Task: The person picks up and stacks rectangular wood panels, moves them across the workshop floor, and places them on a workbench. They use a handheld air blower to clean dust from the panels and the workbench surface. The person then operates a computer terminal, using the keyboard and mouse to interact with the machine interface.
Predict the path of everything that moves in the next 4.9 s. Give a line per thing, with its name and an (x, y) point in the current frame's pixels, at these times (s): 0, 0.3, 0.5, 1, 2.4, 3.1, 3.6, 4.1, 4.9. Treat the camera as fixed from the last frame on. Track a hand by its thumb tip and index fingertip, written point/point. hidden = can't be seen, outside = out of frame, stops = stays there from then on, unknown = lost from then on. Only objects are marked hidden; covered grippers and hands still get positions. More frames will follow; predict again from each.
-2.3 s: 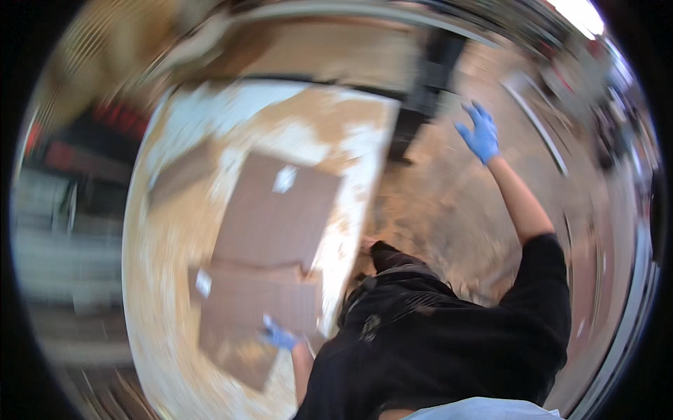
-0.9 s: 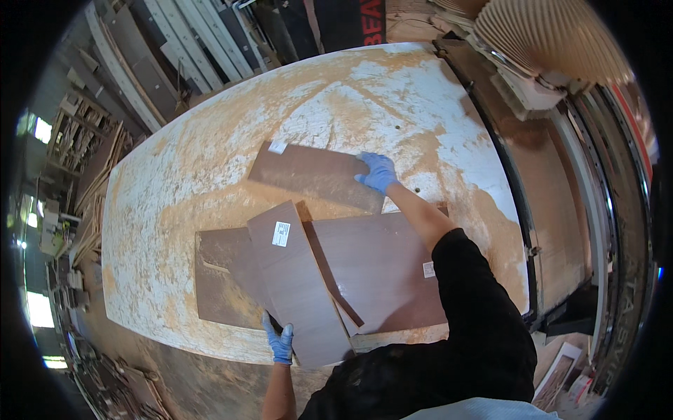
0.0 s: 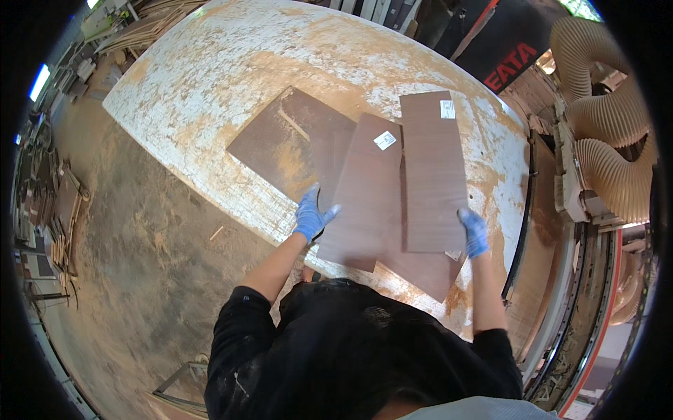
narrow brown wood panel: (433, 170) (356, 194) (319, 189) (299, 195) (113, 243) (42, 244) (40, 287) (39, 278) (40, 281)
bunch of brown wood panels: (361, 194) (389, 158) (369, 148) (313, 195) (145, 218) (67, 271) (60, 303) (52, 289) (53, 290)
left hand: (338, 209)/(316, 186) (326, 200)/(316, 189) (320, 206)/(328, 203) (328, 227)/(294, 196) (160, 273)/(164, 266) (83, 280)/(91, 276) (64, 300)/(66, 300) (52, 285)/(54, 292) (51, 288)/(55, 289)
right hand: (459, 212)/(456, 215) (395, 214)/(405, 201) (363, 206)/(381, 191) (365, 202)/(346, 208) (193, 266)/(195, 236) (77, 247)/(74, 236) (57, 275)/(56, 266) (52, 271)/(51, 264) (47, 275)/(50, 273)

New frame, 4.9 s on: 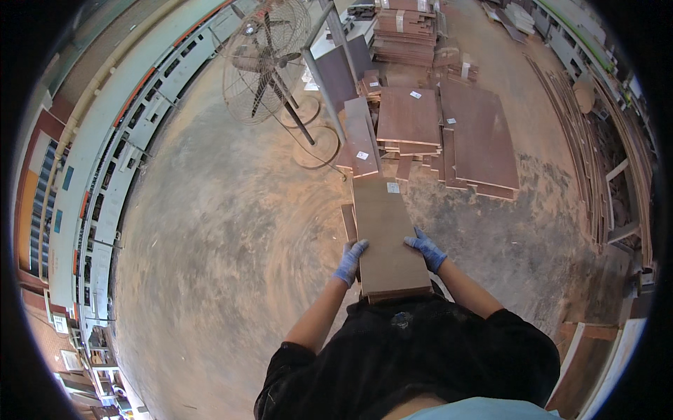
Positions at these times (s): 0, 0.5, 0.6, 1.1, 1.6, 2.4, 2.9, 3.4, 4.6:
narrow brown wood panel: (386, 236) (355, 135) (356, 129) (358, 123) (354, 119) (357, 121) (357, 121) hidden hidden
bunch of brown wood panels: (349, 226) (327, 144) (330, 139) (344, 139) (352, 140) (353, 143) hidden hidden hidden
left hand: (364, 241)/(361, 239) (343, 145)/(336, 151) (344, 142)/(338, 148) (350, 147)/(349, 148) (350, 154)/(344, 150) (353, 178)/(345, 173) (395, 186)/(393, 185) (472, 266)/(470, 263) outside
right hand: (405, 240)/(403, 227) (370, 150)/(369, 150) (370, 146)/(370, 147) (376, 146)/(383, 145) (361, 149)/(369, 139) (384, 202)/(383, 204) (404, 301)/(404, 305) (410, 354)/(408, 356) outside

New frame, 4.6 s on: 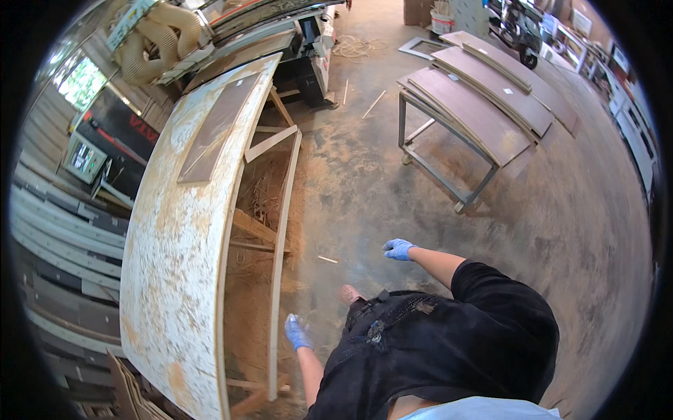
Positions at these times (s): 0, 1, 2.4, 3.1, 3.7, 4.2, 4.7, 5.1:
large dusty brown wood panel: (218, 124) (212, 124) (246, 116) (364, 113) (426, 130) (438, 98) (458, 98) (458, 98)
left hand: (292, 315)/(291, 313) (219, 176)/(209, 172) (232, 169)/(235, 174) (315, 127)/(317, 133) (349, 98)/(350, 93) (309, 99)/(309, 100) (338, 80)/(336, 83) (354, 57)/(354, 59)
right hand: (390, 254)/(388, 249) (332, 172)/(334, 171) (277, 134)/(282, 138) (356, 170)/(356, 174) (396, 163)/(393, 160) (404, 100)/(402, 101) (422, 97)/(423, 100) (397, 46)/(394, 46)

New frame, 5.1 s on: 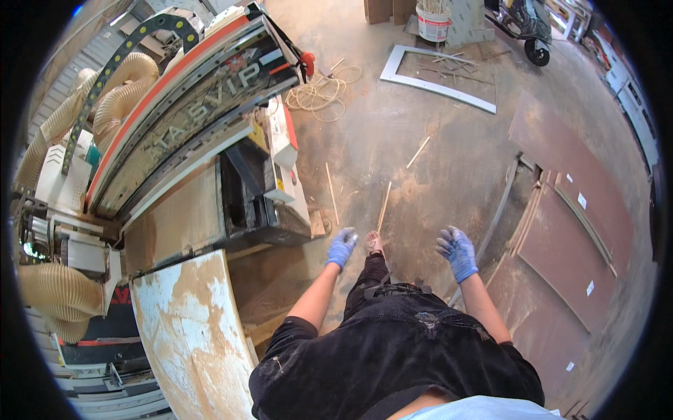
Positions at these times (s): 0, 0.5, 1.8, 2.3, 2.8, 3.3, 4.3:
orange air blow gun: (307, 64) (307, 64) (327, 63) (325, 71) (307, 78) (281, 78) (283, 67)
left hand: (356, 233)/(354, 231) (320, 96)/(300, 91) (333, 80)/(324, 84) (334, 81)/(327, 89) (319, 84)/(313, 93) (289, 84)/(284, 90) (286, 73)/(284, 77)
right hand: (458, 234)/(450, 227) (434, 169)/(429, 170) (443, 94)/(443, 98) (428, 49)/(429, 53) (351, 25)/(353, 28) (365, 50)/(368, 53) (372, 61)/(376, 64)

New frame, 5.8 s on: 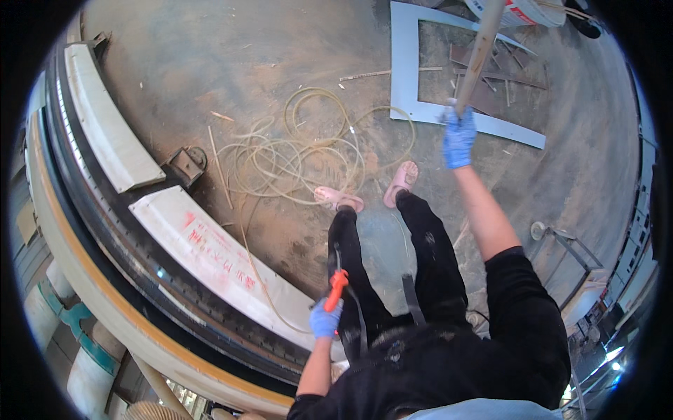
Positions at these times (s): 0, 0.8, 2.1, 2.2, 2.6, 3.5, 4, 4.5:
orange air blow gun: (336, 288) (343, 285) (189, 222) (145, 185) hidden hidden (33, 178) (35, 206)
thin wood strip: (482, 47) (540, 124) hidden hidden hidden hidden hidden hidden
thin wood strip: hidden hidden hidden hidden hidden (99, 207) (127, 277) (158, 216)
left hand: (340, 300)/(333, 301) (362, 301)/(352, 304) (208, 252)/(206, 246) (161, 216)/(165, 214) (63, 81)/(72, 83) (107, 220)/(110, 225) (136, 261)/(141, 262) (138, 139)/(144, 133)
right hand: (449, 108)/(448, 103) (522, 210)/(521, 203) (291, 99)/(288, 92) (255, 84)/(261, 78) (61, 91)/(74, 75) unknown

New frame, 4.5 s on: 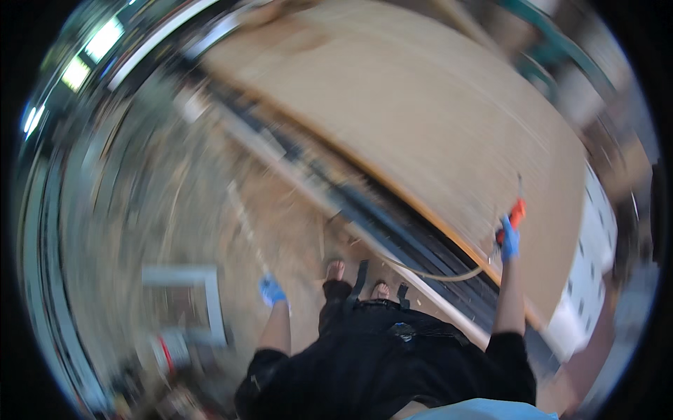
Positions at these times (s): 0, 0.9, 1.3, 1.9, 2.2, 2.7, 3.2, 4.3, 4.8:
orange air blow gun: (515, 215) (503, 275) (534, 373) (503, 328) (467, 285) (398, 225) (412, 223) (300, 144) (240, 92)
thin wood strip: (248, 229) (155, 335) hidden hidden hidden hidden hidden hidden hidden
left hand: (267, 276)/(270, 279) (178, 350)/(174, 352) (306, 352)/(300, 345) (328, 353)/(322, 349) (334, 364)/(327, 360) (303, 369)/(298, 367) (264, 360)/(262, 357) (252, 303)/(253, 305) (203, 264)/(206, 267)
right hand: (502, 216)/(502, 223) (487, 277)/(491, 269) (522, 369)/(520, 370) (492, 339)/(493, 339) (457, 299)/(462, 301) (390, 241)/(397, 245) (401, 234)/(406, 243) (293, 152)/(300, 161) (235, 99)/(241, 108)

